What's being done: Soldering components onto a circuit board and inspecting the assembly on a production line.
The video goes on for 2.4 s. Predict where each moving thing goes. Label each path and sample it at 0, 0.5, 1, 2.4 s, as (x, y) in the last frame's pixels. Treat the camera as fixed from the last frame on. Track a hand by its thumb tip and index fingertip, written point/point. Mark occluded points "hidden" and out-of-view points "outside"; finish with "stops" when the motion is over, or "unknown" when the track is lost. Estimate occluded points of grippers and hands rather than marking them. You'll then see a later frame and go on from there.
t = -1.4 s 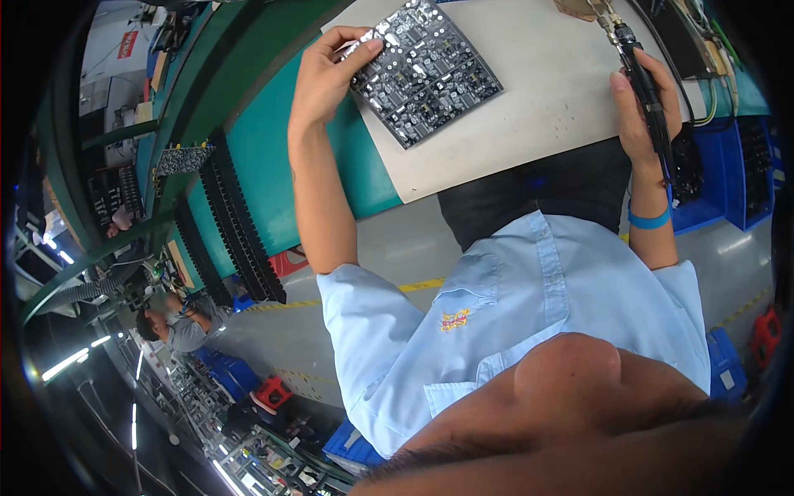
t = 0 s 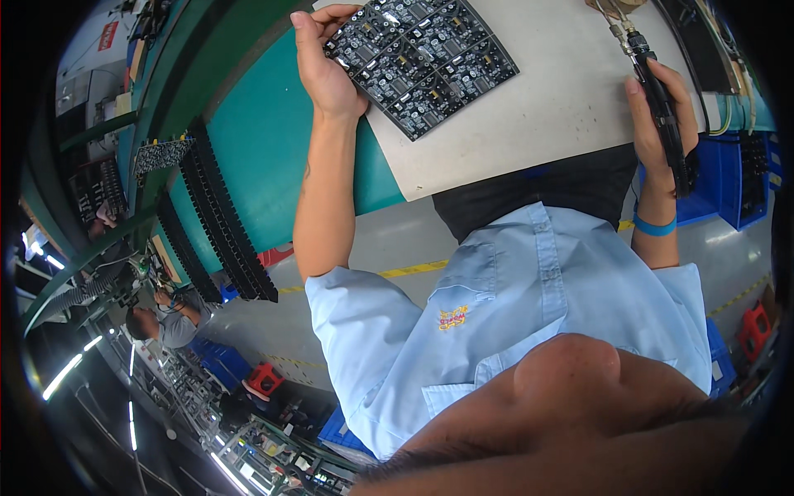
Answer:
black soldering iron with solder feeder: (654, 89) (651, 88) (651, 86) (591, 106)
left hand: (300, 11)/(355, 7) (287, 16)/(355, 7) (281, 19)/(351, 7) (282, 21)/(357, 1)
right hand: (626, 80)/(645, 57) (622, 79)/(642, 56) (621, 80)/(638, 55) (573, 118)/(579, 84)

